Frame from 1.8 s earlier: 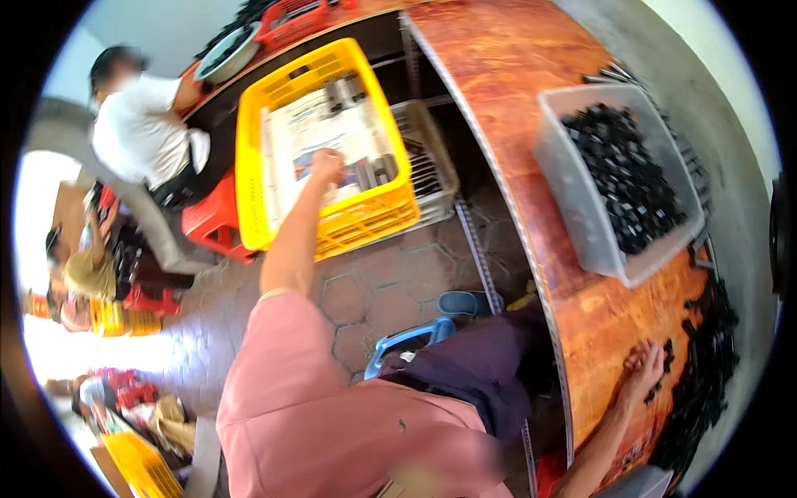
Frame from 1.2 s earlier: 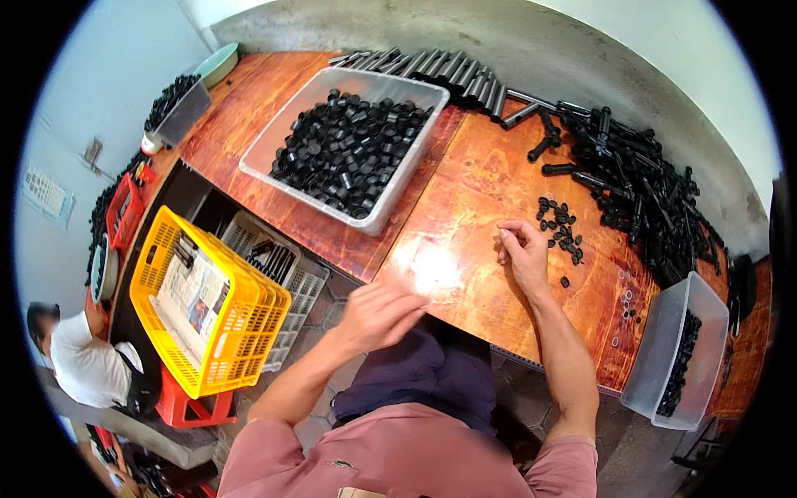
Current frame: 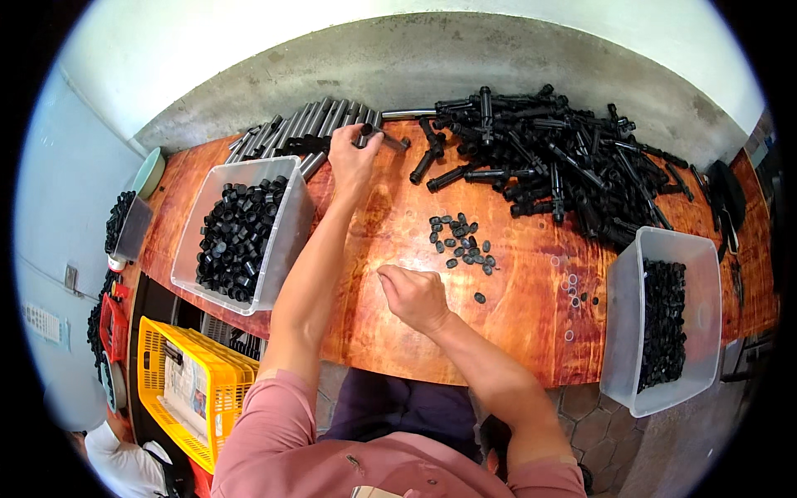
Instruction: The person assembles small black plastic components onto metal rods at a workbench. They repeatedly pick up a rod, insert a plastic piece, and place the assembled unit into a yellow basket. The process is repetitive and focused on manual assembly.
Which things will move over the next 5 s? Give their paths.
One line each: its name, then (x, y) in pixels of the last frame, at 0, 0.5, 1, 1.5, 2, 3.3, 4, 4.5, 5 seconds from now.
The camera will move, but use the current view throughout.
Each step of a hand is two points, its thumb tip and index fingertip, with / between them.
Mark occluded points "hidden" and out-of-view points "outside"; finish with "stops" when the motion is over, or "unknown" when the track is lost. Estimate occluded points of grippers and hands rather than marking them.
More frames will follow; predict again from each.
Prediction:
metal tube with side hole: (381, 138) (371, 223) (376, 211) (369, 212) (360, 211) (360, 212) (377, 210) (374, 207) (371, 216)
long black plastic insert: (450, 177) (450, 177) (450, 177) (450, 177) (450, 177) (450, 177) (440, 185) (430, 193) (460, 251)
small black plastic fragment: hidden (399, 173) (399, 173) (392, 182) (581, 151) hidden hidden hidden hidden
left hand: (376, 136)/(364, 130) (354, 197)/(372, 192) (360, 194)/(373, 187) (356, 193)/(369, 186) (351, 192)/(364, 184) (345, 191)/(360, 186) (360, 190)/(376, 184) stops
right hand: (385, 275)/(386, 272) (407, 266)/(406, 261) (414, 168)/(413, 159) (403, 184)/(401, 178) (587, 163)/(583, 156) (594, 122)/(596, 117) (431, 167)/(430, 164) (442, 169)/(445, 169) (469, 225)/(469, 227)

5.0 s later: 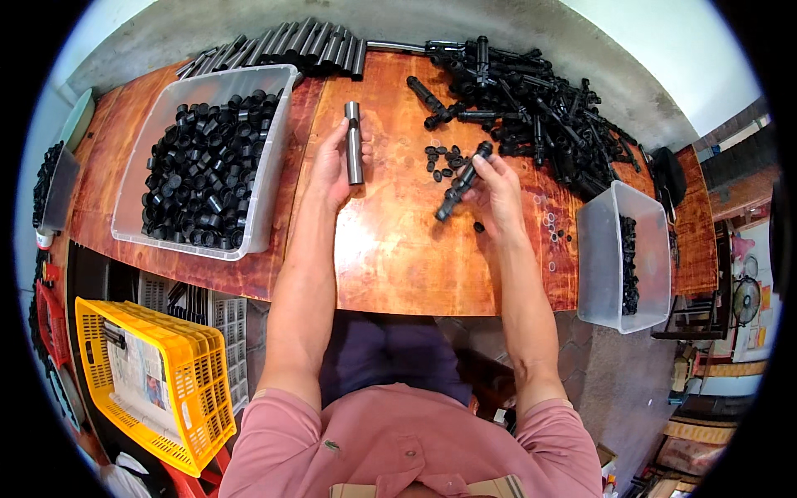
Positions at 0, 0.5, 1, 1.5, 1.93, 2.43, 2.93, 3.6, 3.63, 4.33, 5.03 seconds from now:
metal tube with side hole: (354, 144) (350, 143) (357, 140) (352, 136) (346, 136) (347, 135) (349, 139) (372, 150) (371, 149) (396, 168) (341, 144)
long black plastic insert: (463, 182) (410, 208) (403, 204) (403, 204) (403, 204) (403, 204) (403, 204) (407, 187) (405, 186) (467, 160) (398, 200)
left hand: (345, 119)/(364, 115) (339, 117)/(361, 113) (343, 116)/(364, 115) (336, 116)/(353, 111) (337, 112)/(357, 106) (330, 112)/(353, 104) (336, 113)/(361, 108) (388, 131)/(393, 120) (386, 130)/(391, 119) (419, 165)/(415, 137) (327, 123)/(349, 111)
right hand: (473, 158)/(469, 160) (400, 193)/(423, 169) (400, 163)/(402, 156) (228, 226)/(229, 220) (251, 402)/(238, 386) (450, 237)/(451, 221) (407, 210)/(431, 186) (430, 174)/(402, 181) (433, 172)/(401, 180) (451, 168)/(446, 160) (398, 219)/(384, 197)

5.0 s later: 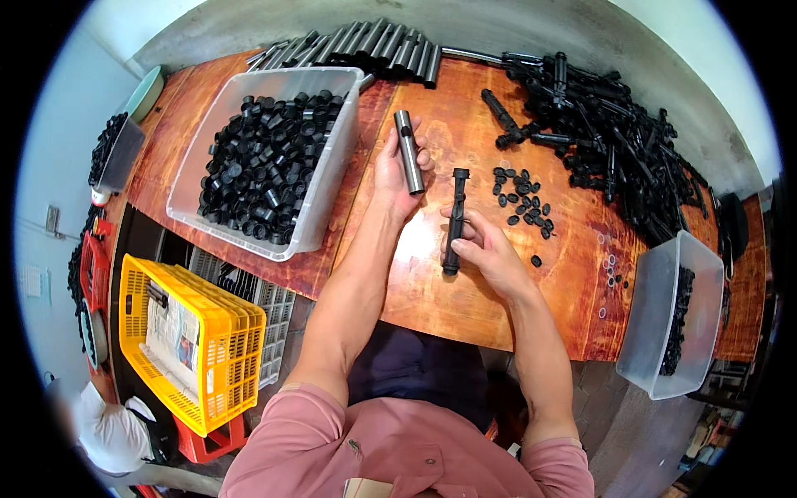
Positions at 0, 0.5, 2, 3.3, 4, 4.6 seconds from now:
metal tube with side hole: (408, 152) (402, 154) (411, 152) (409, 155) (418, 153) (437, 149)
long black plastic insert: (456, 222) (438, 202) (441, 208) (438, 209) (450, 211) (463, 211)
left hand: (395, 130)/(419, 119) (379, 133)/(406, 124) (384, 131)/(411, 127) (381, 133)/(411, 133) (392, 134)/(420, 133) (420, 131)/(445, 134)
right hand: (454, 240)/(444, 214) (452, 225)/(450, 216) (448, 224)/(451, 204) (447, 224)/(450, 205) (452, 222)/(456, 205) (461, 212)/(472, 197)

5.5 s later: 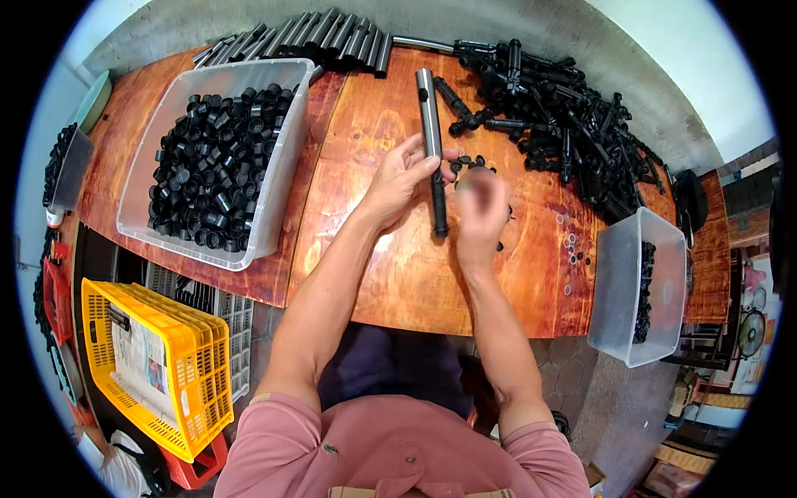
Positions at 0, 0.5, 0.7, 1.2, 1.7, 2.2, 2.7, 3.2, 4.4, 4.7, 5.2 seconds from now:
metal tube with side hole: (430, 115) (496, 168) (504, 172) (513, 183) (515, 186) (517, 188) (520, 188) (520, 198) (477, 166) (464, 165) (396, 133)
long black plastic insert: (438, 199) (424, 224) (435, 221) (438, 232) (445, 236) (447, 236) (450, 236) (441, 220) (434, 233) (435, 237) (436, 196)
left hand: (443, 160)/(445, 142) (462, 195)/(466, 184) (467, 199)/(467, 203) (472, 210)/(479, 215) (476, 215)/(479, 226) (474, 217)/(478, 227) (472, 180)/(485, 218) (382, 121)/(401, 124) (451, 163)/(462, 172) (454, 174)/(468, 167) (389, 117)/(410, 122)
right hand: (459, 184)/(472, 174) (527, 149)/(515, 142) (541, 153)/(525, 145) (563, 162)/(536, 159) (568, 164)/(539, 161) (571, 166)/(542, 163) (578, 166)/(545, 163) (499, 166)/(509, 187) (496, 111)/(482, 140) (483, 116)/(451, 129) (437, 180)/(417, 193)

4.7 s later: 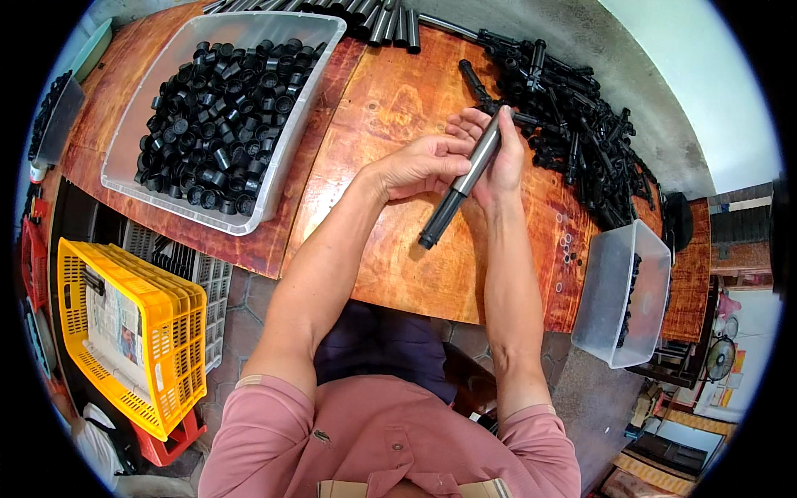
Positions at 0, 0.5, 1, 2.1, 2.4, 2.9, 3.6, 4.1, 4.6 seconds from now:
metal tube with side hole: (482, 152) (418, 109) (399, 119) (390, 127) (389, 127) (388, 113) (438, 120) (427, 123) (377, 120)
long black plastic insert: (442, 219) (450, 178) (432, 185) (423, 190) (422, 192) (419, 184) (443, 179) (436, 176) (410, 167)
left hand: (474, 159)/(485, 154) (413, 91)/(431, 101) (385, 83)/(401, 100) (361, 82)/(391, 101) (358, 84)/(389, 102) (387, 68)/(398, 95) (468, 96)/(447, 121) (449, 104)/(435, 108) (342, 76)/(381, 81)
right hand: (508, 107)/(473, 114) (454, 162)/(431, 172) (434, 163)/(415, 178) (425, 166)/(410, 185) (425, 165)/(407, 184) (494, 156)/(471, 155) (492, 147)/(471, 150) (485, 144)/(467, 154) (408, 178)/(414, 163)

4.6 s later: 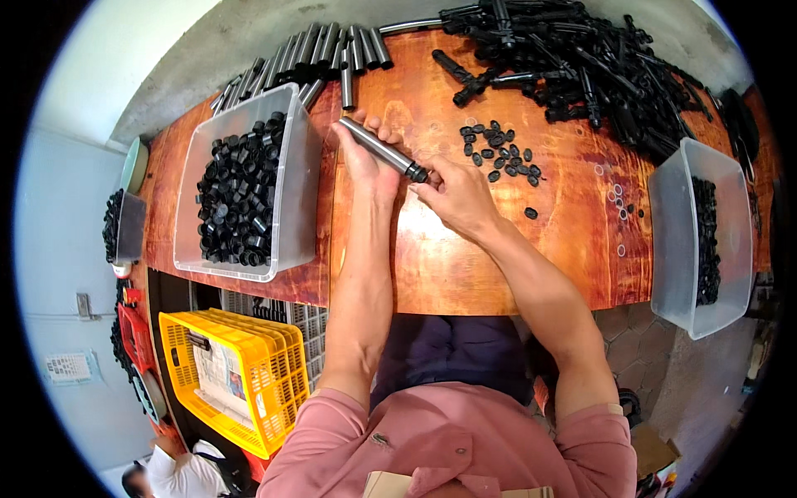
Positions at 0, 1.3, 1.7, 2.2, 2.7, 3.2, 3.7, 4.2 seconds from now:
metal tube with side hole: (376, 146) (388, 137) (424, 144) (440, 156) (447, 158) (425, 138) (431, 136) (427, 141)
long black plastic insert: (420, 176) (422, 177) (461, 188) (471, 195) (465, 187) (459, 179) hidden hidden
left hand: (327, 123)/(362, 111) (353, 113)/(368, 102) (382, 111)/(406, 115) (400, 118)/(425, 125) (410, 119)/(436, 127) (388, 112)/(408, 102) (396, 115)/(414, 107) (397, 120)/(416, 113)
right hand: (417, 187)/(421, 171) (422, 184)/(428, 182) (479, 135)/(456, 136) (496, 131)/(464, 132) (486, 147)/(466, 137) (484, 135)/(477, 123) (441, 153)/(450, 136) (431, 163)/(435, 146)

